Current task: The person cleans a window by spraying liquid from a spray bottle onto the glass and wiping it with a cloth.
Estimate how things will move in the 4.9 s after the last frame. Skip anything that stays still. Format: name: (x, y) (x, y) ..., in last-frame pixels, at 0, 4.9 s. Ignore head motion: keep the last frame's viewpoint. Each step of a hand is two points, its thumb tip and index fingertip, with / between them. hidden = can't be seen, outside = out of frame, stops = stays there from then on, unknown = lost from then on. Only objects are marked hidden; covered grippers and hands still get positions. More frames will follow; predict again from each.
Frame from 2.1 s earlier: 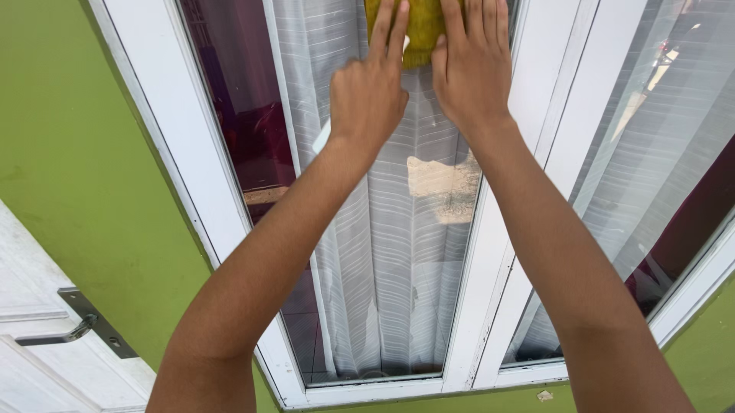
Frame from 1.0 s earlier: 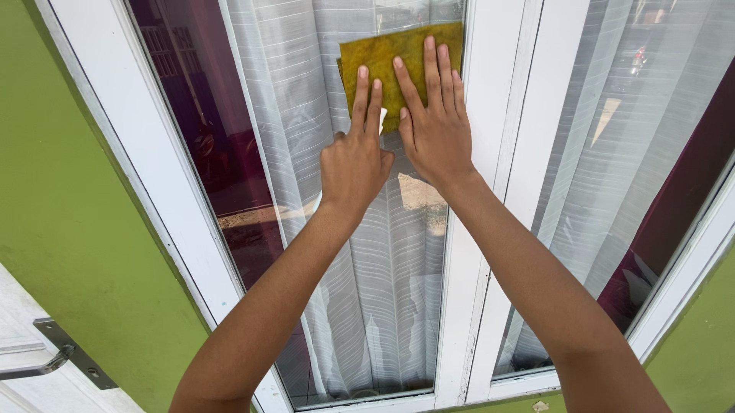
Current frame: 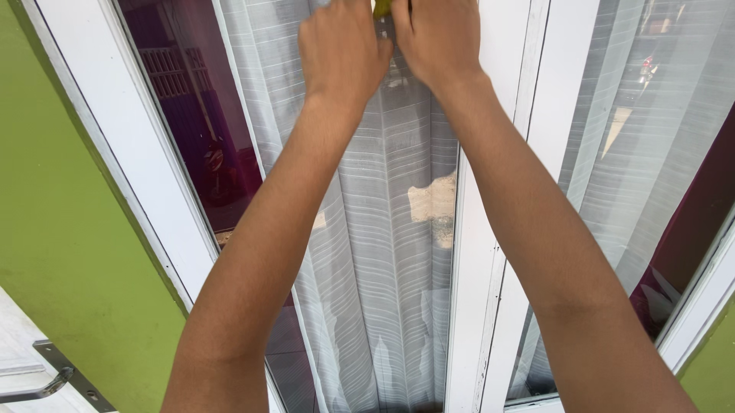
yellow-green cloth: (381, 7) (413, 25)
left hand: (373, 36)/(362, 10) (414, 60)/outside
right hand: outside (428, 50)/outside

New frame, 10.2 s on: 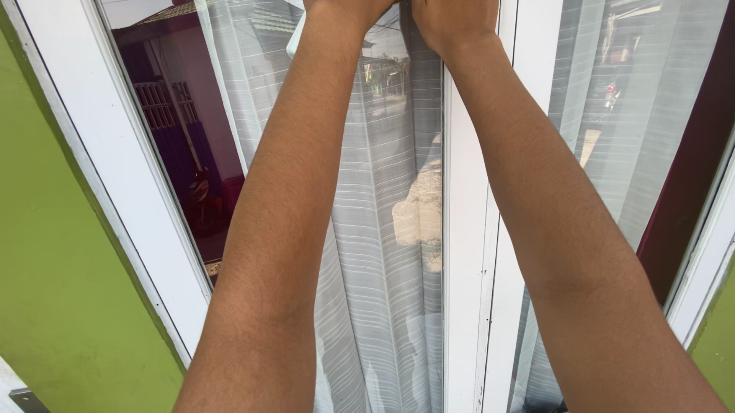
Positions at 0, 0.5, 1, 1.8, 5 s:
yellow-green cloth: hidden (410, 71) (408, 168) (412, 179) (361, 120)
white spray bottle: hidden (345, 107) (373, 228) (368, 212) (342, 155)

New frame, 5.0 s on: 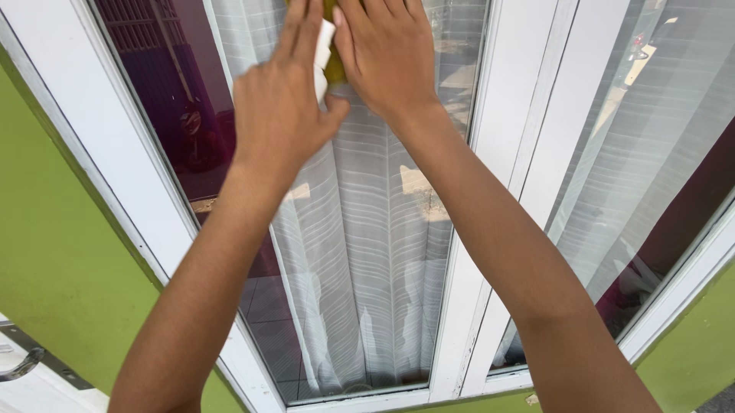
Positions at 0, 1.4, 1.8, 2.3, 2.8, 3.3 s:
yellow-green cloth: (331, 34) (260, 21) (285, 53) (402, 135) (405, 180) (407, 192)
white spray bottle: (305, 86) (239, 48) (281, 131) (363, 221) (367, 238) (371, 245)
left hand: (326, 96)/(307, 3) (270, 36)/outside (314, 134)/(267, 56) (394, 223)/(371, 157) (386, 236)/(376, 182) (401, 240)/(376, 188)
right hand: (341, 16)/outside outside/(278, 12) (299, 71)/(282, 17) (397, 170)/(394, 130) (422, 199)/(413, 167) (423, 168)/(427, 149)

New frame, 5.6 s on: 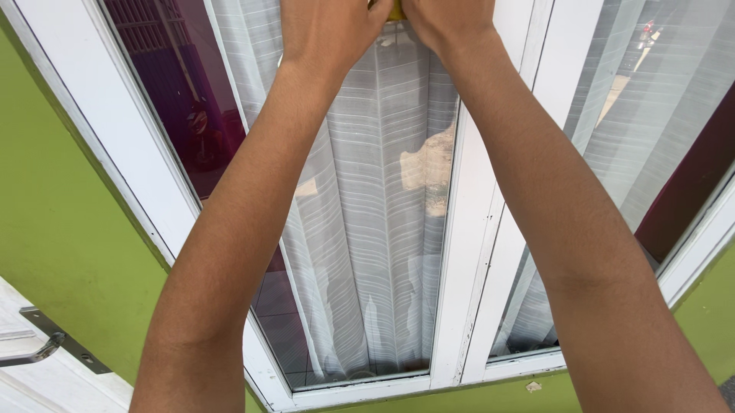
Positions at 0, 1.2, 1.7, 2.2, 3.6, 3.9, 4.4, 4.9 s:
yellow-green cloth: (394, 9) (421, 124) (409, 95) (397, 66) hidden (395, 138) (372, 136) (385, 107)
white spray bottle: hidden (359, 211) (354, 166) (349, 117) (339, 137) (356, 227) (333, 218) (317, 151)
left hand: outside/(362, 5) (396, 182)/(384, 137) unknown

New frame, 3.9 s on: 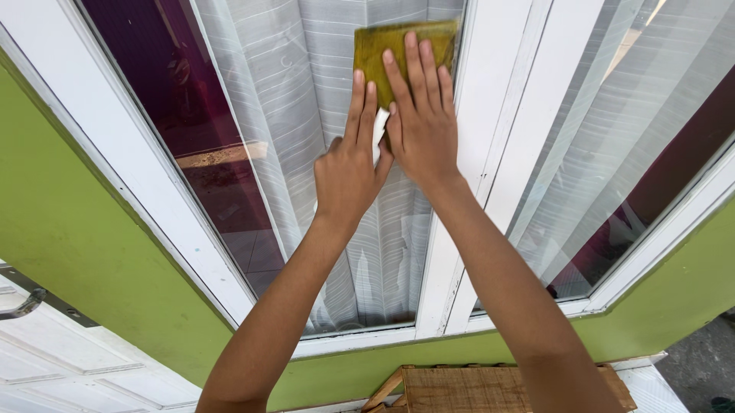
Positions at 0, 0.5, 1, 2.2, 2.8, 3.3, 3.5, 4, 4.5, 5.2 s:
yellow-green cloth: (396, 63) (373, 59) (387, 28) (390, 160) (409, 195) (406, 293) (410, 322) (447, 369) (483, 410) outside
white spray bottle: (355, 158) (331, 148) (316, 75) (348, 194) (361, 234) (373, 332) (374, 365) (407, 412) outside outside
left hand: (378, 138)/(364, 81) (359, 124)/(342, 67) (373, 14)/(350, 28) (366, 184)/(347, 160) (376, 228)/(365, 216) (390, 327)/(379, 314) (389, 357)/(379, 344) (418, 402)/(414, 389) outside outside
right hand: (397, 101)/(390, 53) (380, 86)/(365, 32) outside/(404, 12) (388, 184)/(392, 154) (401, 205)/(404, 202) (438, 286)/(398, 280) (452, 316)/(413, 305) (497, 363)/(455, 347) outside/(488, 392) outside

